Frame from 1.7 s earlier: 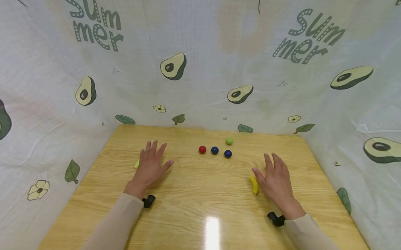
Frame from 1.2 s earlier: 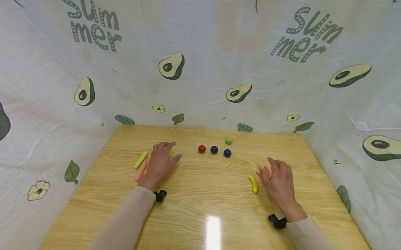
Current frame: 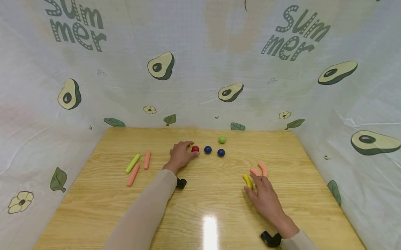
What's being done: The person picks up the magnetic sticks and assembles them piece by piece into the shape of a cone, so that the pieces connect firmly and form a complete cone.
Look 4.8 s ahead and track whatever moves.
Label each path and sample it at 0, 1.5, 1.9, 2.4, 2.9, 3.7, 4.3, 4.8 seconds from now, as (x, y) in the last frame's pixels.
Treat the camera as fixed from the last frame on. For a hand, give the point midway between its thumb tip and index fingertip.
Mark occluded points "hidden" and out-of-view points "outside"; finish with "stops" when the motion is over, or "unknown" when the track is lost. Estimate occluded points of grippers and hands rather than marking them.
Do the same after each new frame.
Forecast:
red magnetic ball: (195, 149) (189, 164) (191, 167) (194, 170) (197, 171) stops
yellow curved magnetic stick: (248, 181) (237, 178) (229, 175) (217, 169) (212, 169) (210, 171) (209, 173) (208, 181)
left hand: (197, 149) (192, 166) (193, 169) (197, 172) (201, 173) stops
right hand: (250, 183) (242, 182) (233, 178) (221, 172) (215, 172) (214, 174) (213, 176) (213, 179)

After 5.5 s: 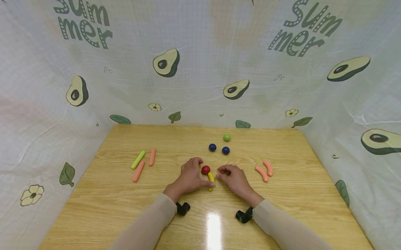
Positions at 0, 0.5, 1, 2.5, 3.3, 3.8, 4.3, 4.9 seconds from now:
red magnetic ball: (206, 170) (208, 171) (210, 173) (205, 178) stops
yellow curved magnetic stick: (212, 179) (211, 181) (202, 180) (195, 177) stops
pink curved magnetic stick: (263, 174) (263, 174) (263, 174) (263, 174) (261, 172) (256, 172) (254, 172) (246, 172)
left hand: (210, 175) (212, 181) (204, 178) (205, 180) (206, 180) (204, 180) (200, 181) (200, 181)
right hand: (218, 175) (210, 168) (211, 172) (223, 174) (268, 174) (260, 176) (257, 174) (251, 174)

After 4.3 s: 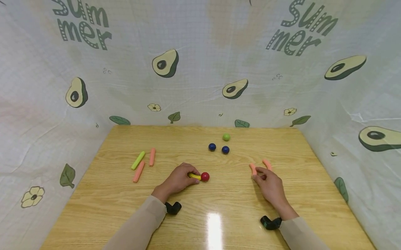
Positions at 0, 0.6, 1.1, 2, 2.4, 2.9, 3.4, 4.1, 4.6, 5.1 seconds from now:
red magnetic ball: (205, 177) (205, 177) (206, 177) (206, 178) (206, 178) (206, 178) (206, 178) (209, 179) (213, 180) (213, 180)
yellow curved magnetic stick: (195, 176) (195, 177) (196, 177) (196, 177) (196, 177) (196, 177) (196, 177) (199, 178) (203, 178) (203, 179)
pink curved magnetic stick: (254, 170) (246, 170) (245, 170) (241, 171) (231, 175) (226, 173) (226, 171) (224, 173) stops
left hand: (200, 181) (200, 181) (201, 181) (201, 181) (201, 181) (201, 182) (202, 181) (204, 182) (209, 183) (208, 183)
right hand: (257, 173) (251, 173) (246, 170) (242, 171) (241, 172) (232, 170) (224, 173) (223, 174) stops

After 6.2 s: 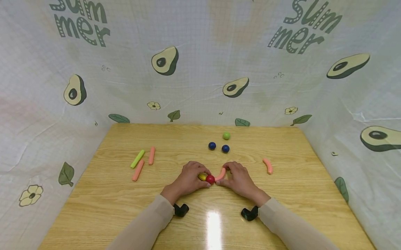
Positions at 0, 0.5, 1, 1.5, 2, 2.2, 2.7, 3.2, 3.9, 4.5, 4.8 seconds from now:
red magnetic ball: (211, 179) (211, 180) (214, 179) (220, 178) (222, 177) (223, 177) stops
yellow curved magnetic stick: (202, 177) (202, 178) (203, 179) (208, 182) (210, 182) (212, 183) stops
pink curved magnetic stick: (222, 174) (221, 173) (221, 170) (223, 168) stops
left hand: (212, 183) (211, 182) (205, 182) (210, 184) (212, 185) (213, 186) (214, 186) (215, 186) (213, 186) (208, 162) (208, 146)

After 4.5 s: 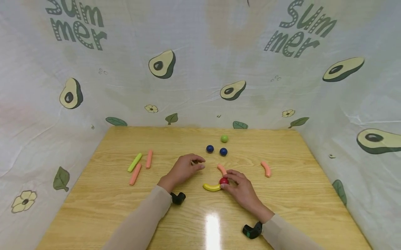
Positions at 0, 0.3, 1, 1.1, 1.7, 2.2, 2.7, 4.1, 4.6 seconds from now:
blue magnetic ball: (210, 149) (210, 149) (210, 149) (209, 149) (209, 158) (212, 162) (213, 164) (214, 164) (217, 166)
left hand: (206, 166) (206, 149) (213, 150) (212, 150) (212, 160) (214, 165) (215, 166) (213, 192) (208, 189)

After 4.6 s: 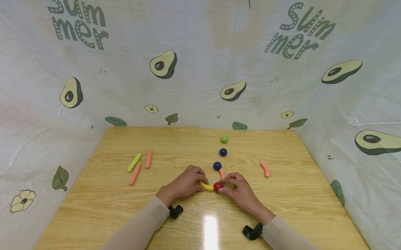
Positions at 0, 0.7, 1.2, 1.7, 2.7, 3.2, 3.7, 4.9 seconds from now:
red magnetic ball: (218, 186) (217, 188) (211, 189) (209, 189) (206, 188) (205, 187) hidden (202, 185)
yellow curved magnetic stick: (207, 187) (206, 187) (201, 186) (202, 185) (201, 184) (200, 183) (202, 167) (200, 171)
pink curved magnetic stick: (222, 174) (222, 179) (221, 183) (220, 187) (218, 188) (217, 189) stops
blue magnetic ball: (217, 166) (217, 166) (220, 169) (223, 173) (225, 176) (224, 176) stops
left hand: (207, 189) (208, 191) (203, 189) (211, 192) (209, 192) (208, 191) (216, 193) (207, 189)
right hand: (220, 189) (221, 166) (221, 170) (224, 174) (225, 177) (224, 178) stops

